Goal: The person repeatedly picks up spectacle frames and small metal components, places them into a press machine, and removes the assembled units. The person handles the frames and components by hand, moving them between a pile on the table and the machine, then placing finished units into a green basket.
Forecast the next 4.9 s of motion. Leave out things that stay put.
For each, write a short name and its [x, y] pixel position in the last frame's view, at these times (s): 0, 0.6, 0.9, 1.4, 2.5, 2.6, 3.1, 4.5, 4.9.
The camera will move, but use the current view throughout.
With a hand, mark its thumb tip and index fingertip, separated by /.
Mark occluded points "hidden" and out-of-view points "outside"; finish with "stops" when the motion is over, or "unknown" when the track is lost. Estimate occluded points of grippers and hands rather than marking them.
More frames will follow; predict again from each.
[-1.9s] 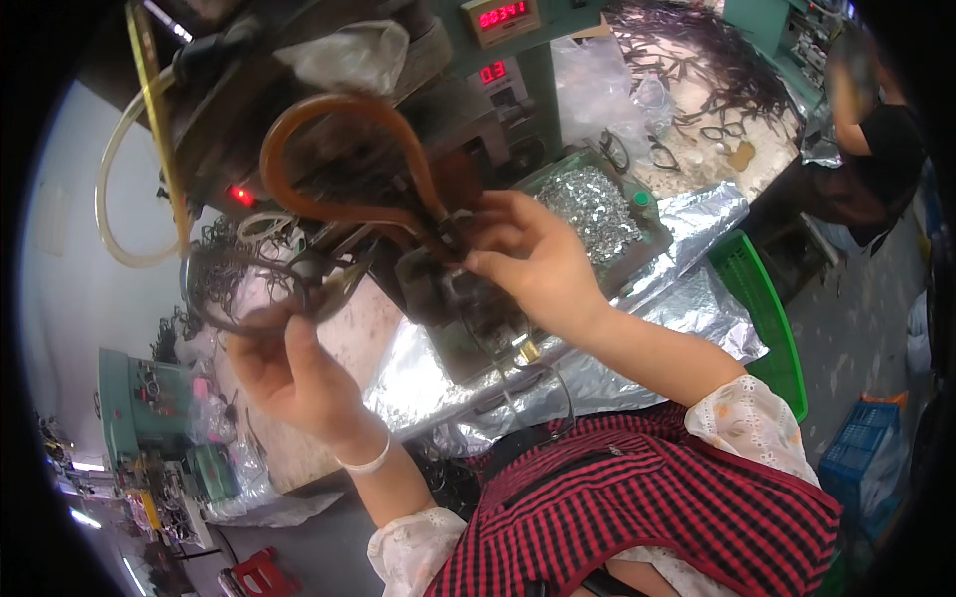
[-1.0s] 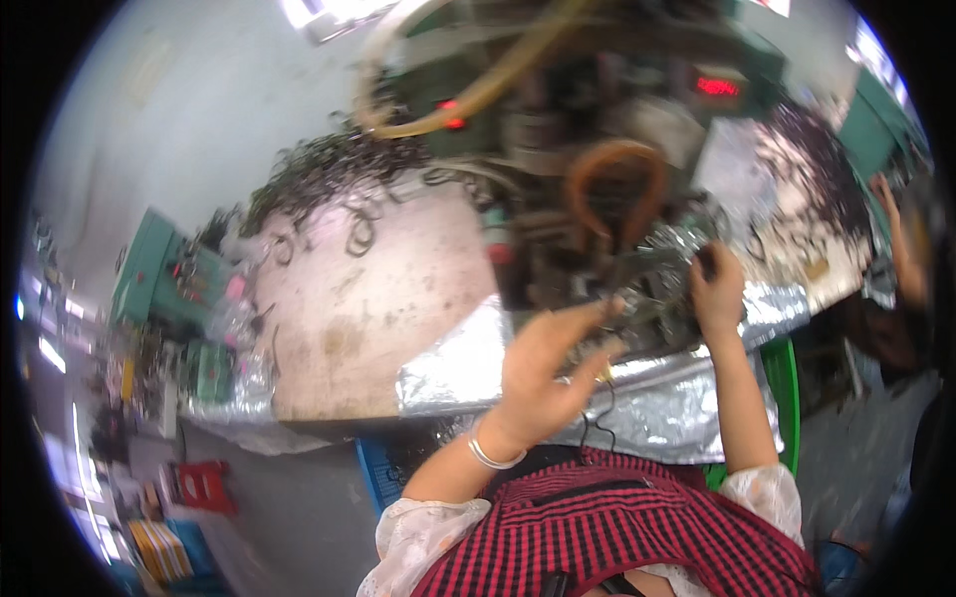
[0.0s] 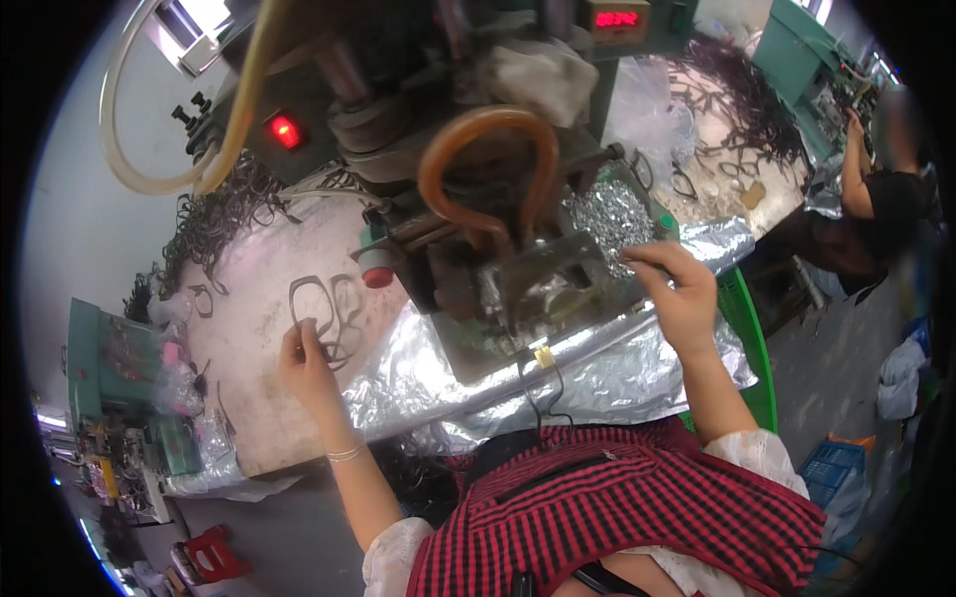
dark spectacle frame: [315, 316] [291, 299] [470, 296] [479, 288] hidden hidden [476, 271] hidden hidden
dark spectacle frame: hidden hidden hidden hidden hidden hidden [341, 266] hidden [430, 308]
left hand: [307, 323]/[315, 324] [301, 318]/[272, 299] [474, 348]/[441, 328] [494, 325]/[463, 304] [332, 289]/[323, 284] [334, 290]/[327, 285] [352, 310]/[342, 289] [438, 397]/[439, 379] [465, 358]/[438, 345]
right hand: [636, 267]/[630, 251] [530, 253]/[530, 204] [599, 270]/[595, 237] [622, 226]/[632, 225] [633, 230]/[631, 222] [643, 238]/[641, 230] [547, 247]/[549, 206] [488, 372]/[475, 332] [634, 256]/[643, 244]

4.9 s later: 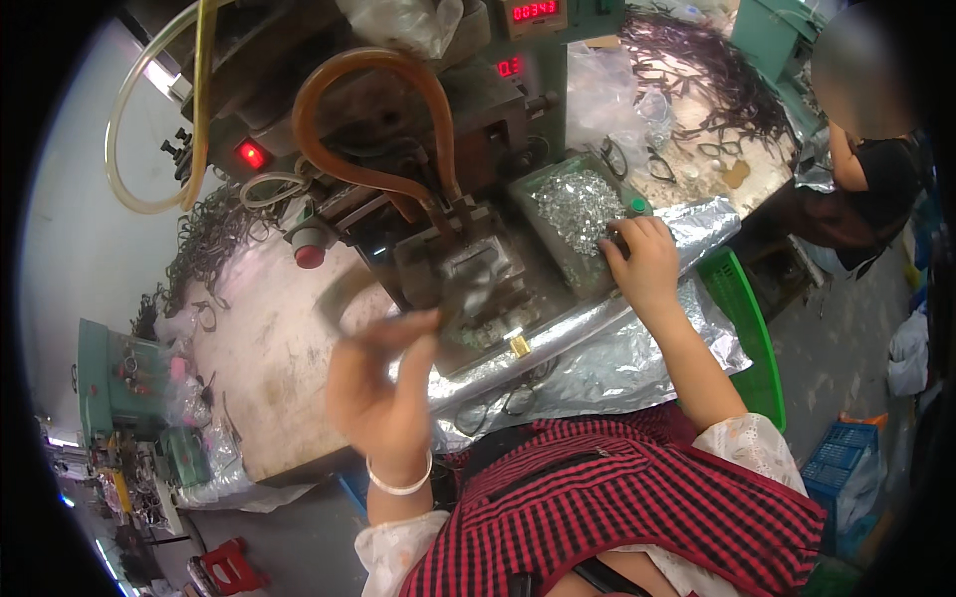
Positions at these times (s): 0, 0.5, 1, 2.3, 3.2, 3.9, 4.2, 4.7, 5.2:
dark spectacle frame: [396, 303] [445, 285] [446, 285] [545, 248] [545, 248] hidden hidden hidden hidden
tangled pile of spectacle frames: [209, 242] [209, 242] [209, 242] [209, 242] [209, 242] [249, 191] [278, 166] [281, 167] [251, 238]
left hand: [424, 347]/[398, 335] [460, 321]/[453, 305] [463, 342]/[437, 313] [381, 348]/[379, 338] [290, 359]/[283, 341] [226, 290]/[206, 299] [221, 246]/[195, 251] [230, 265]/[229, 251] [266, 320]/[256, 307]
right hand: [609, 246]/[617, 232] [597, 206]/[600, 202] [595, 207]/[594, 199] [512, 238]/[519, 195] [571, 232]/[563, 188] [252, 134]/[260, 125] [317, 73]/[336, 53] [315, 98]/[323, 77] [270, 173]/[277, 156]

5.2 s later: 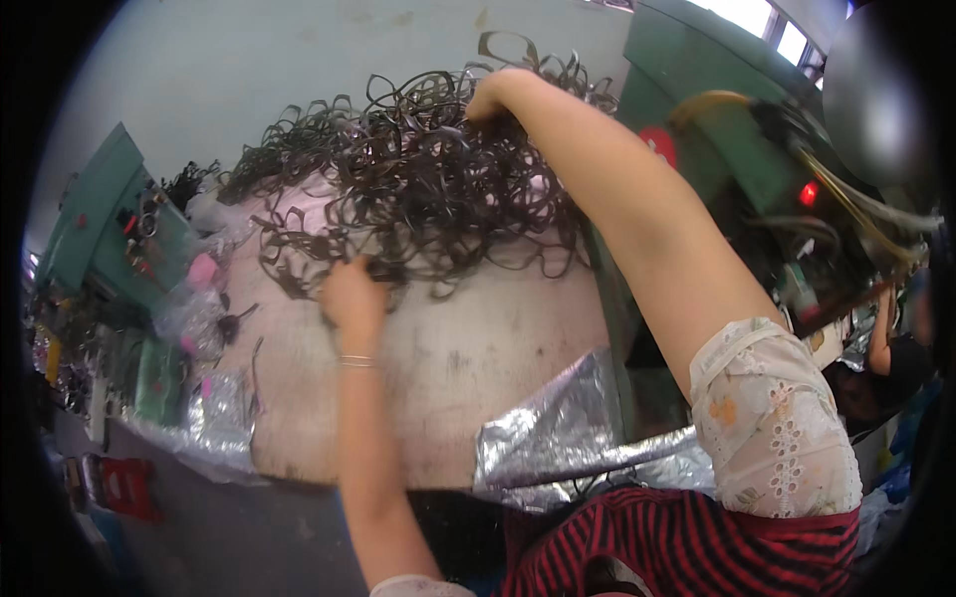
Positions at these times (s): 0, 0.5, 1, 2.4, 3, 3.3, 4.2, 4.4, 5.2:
tangled pile of spectacle frames: [426, 179] [455, 213] [578, 220] stops
dark spectacle frame: hidden hidden [528, 364] [760, 357] [777, 342] [777, 342] [777, 342] [777, 342] hidden
dark spectacle frame: hidden hidden hidden hidden hidden [330, 360] [499, 345] [548, 320] [662, 335]
left hand: [373, 282]/[366, 260] [434, 301]/[426, 273] [533, 409]/[545, 392] [772, 393]/[782, 375] [741, 420]/[757, 396] [386, 381]/[364, 380] [560, 362]/[544, 357] [660, 362]/[651, 342] [771, 392]/[789, 367]
right hand: [481, 127]/[485, 115] [480, 44]/[458, 60] [756, 455]/[747, 449] [767, 331]/[770, 324] [744, 320]/[743, 309] [763, 329]/[764, 319] [762, 337]/[762, 306] [766, 338]/[764, 303] [761, 333]/[763, 331]

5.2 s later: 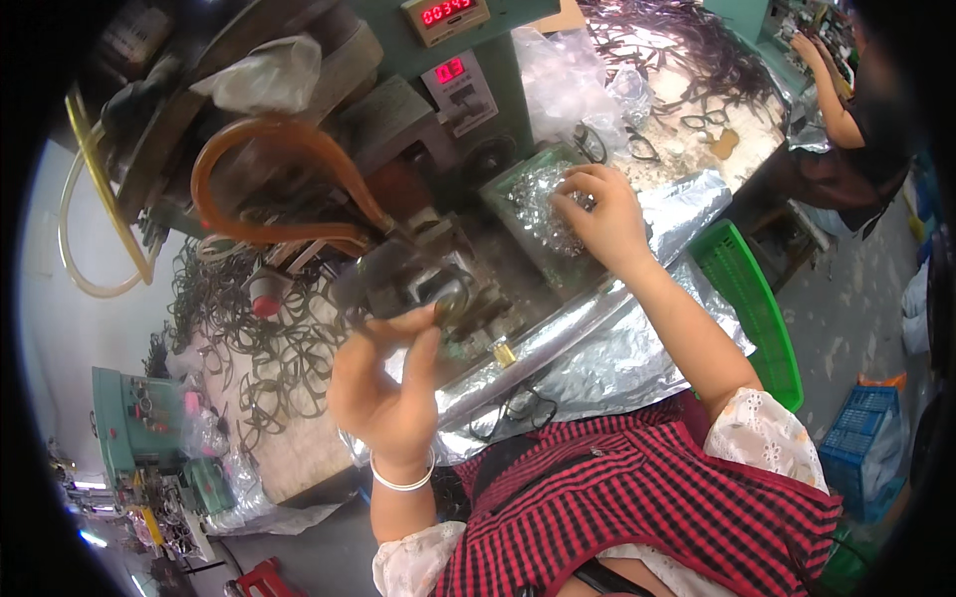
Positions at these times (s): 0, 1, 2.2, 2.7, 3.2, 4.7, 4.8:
dark spectacle frame: [403, 291] [524, 225] hidden hidden hidden hidden hidden
dark spectacle frame: hidden [258, 404] [274, 351] [418, 306] [417, 286] [475, 362] hidden
dark spectacle frame: hidden hidden hidden hidden hidden [254, 290] [292, 322]
left hand: [428, 341]/[389, 320] [262, 412]/[256, 395] [305, 367]/[284, 357] [432, 335]/[417, 330] [425, 358]/[392, 344] [270, 347]/[254, 338] [321, 353]/[300, 343]
right hand: [561, 204]/[565, 199] [575, 195]/[570, 186] [463, 295]/[442, 240] [564, 202]/[568, 193] [577, 196]/[575, 183] [443, 266]/[436, 221] [453, 280]/[437, 233]

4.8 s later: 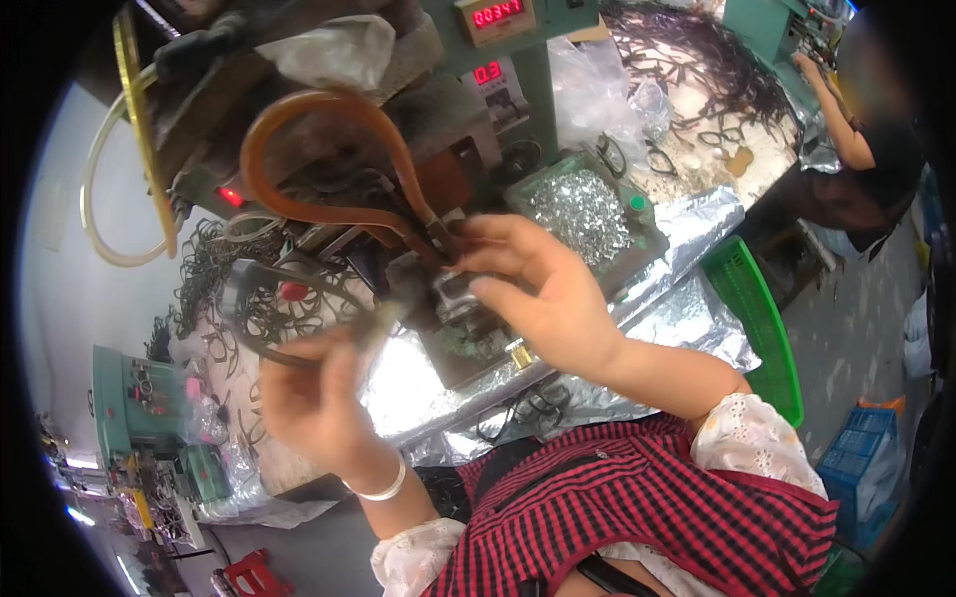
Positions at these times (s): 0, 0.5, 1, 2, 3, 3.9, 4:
dark spectacle frame: [306, 313] [424, 291] [528, 246] [528, 246] hidden hidden hidden
dark spectacle frame: hidden hidden hidden [332, 328] [433, 284] [494, 270] [494, 270]
left hand: [344, 346]/[324, 334] [458, 334]/[441, 318] [323, 417]/[293, 414] [325, 336]/[323, 338] [458, 327]/[438, 319] [308, 364]/[302, 371] [304, 367]/[298, 373]
right hand: [481, 280]/[467, 233] [581, 214]/[585, 203] [603, 212]/[605, 202] [495, 250]/[493, 210] [582, 214]/[585, 208] [625, 223]/[621, 213] [633, 226]/[629, 216]

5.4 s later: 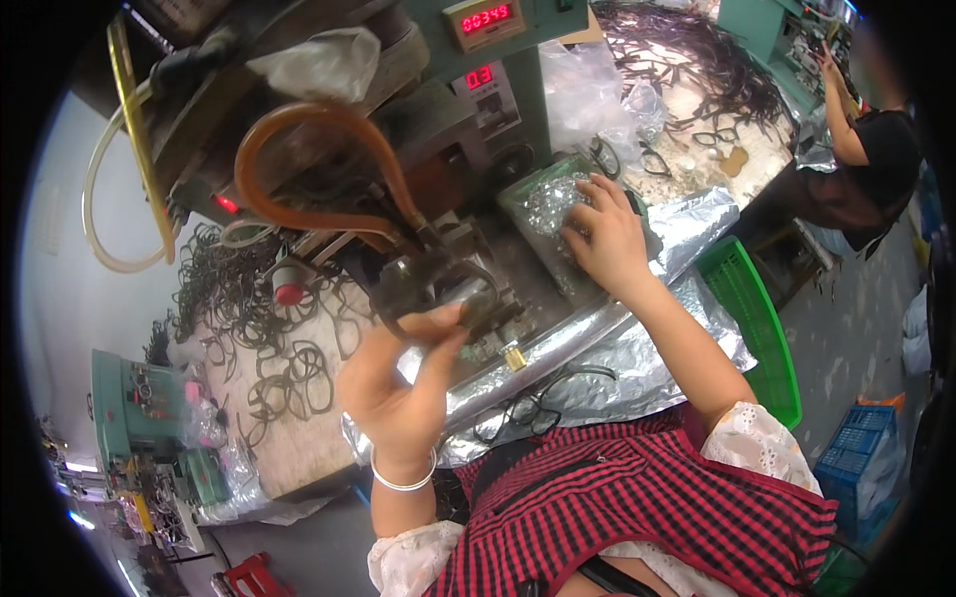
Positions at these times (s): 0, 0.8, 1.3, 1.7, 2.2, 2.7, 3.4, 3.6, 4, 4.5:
dark spectacle frame: hidden hidden [279, 363] [291, 364] [322, 345] [401, 297] [444, 285] [468, 276] stops
dark spectacle frame: hidden hidden hidden hidden hidden hidden hidden [256, 402] [288, 369] [324, 332]
left hand: [455, 333]/[437, 319] [472, 352]/[437, 330] [298, 373]/[302, 360] [295, 369]/[293, 359] [324, 352]/[317, 352] [421, 350]/[369, 331] [468, 343]/[421, 322] [325, 390]/[293, 389] [302, 368]/[288, 372] [323, 338]/[319, 339]
right hand: [572, 228]/[576, 217] [600, 198]/[597, 184] [584, 211]/[577, 199] [641, 249]/[633, 234] [483, 260]/[479, 219] [553, 251]/[539, 220] [575, 202]/[579, 197] [593, 201]/[595, 193] [601, 211]/[598, 201] [499, 248]/[495, 211]

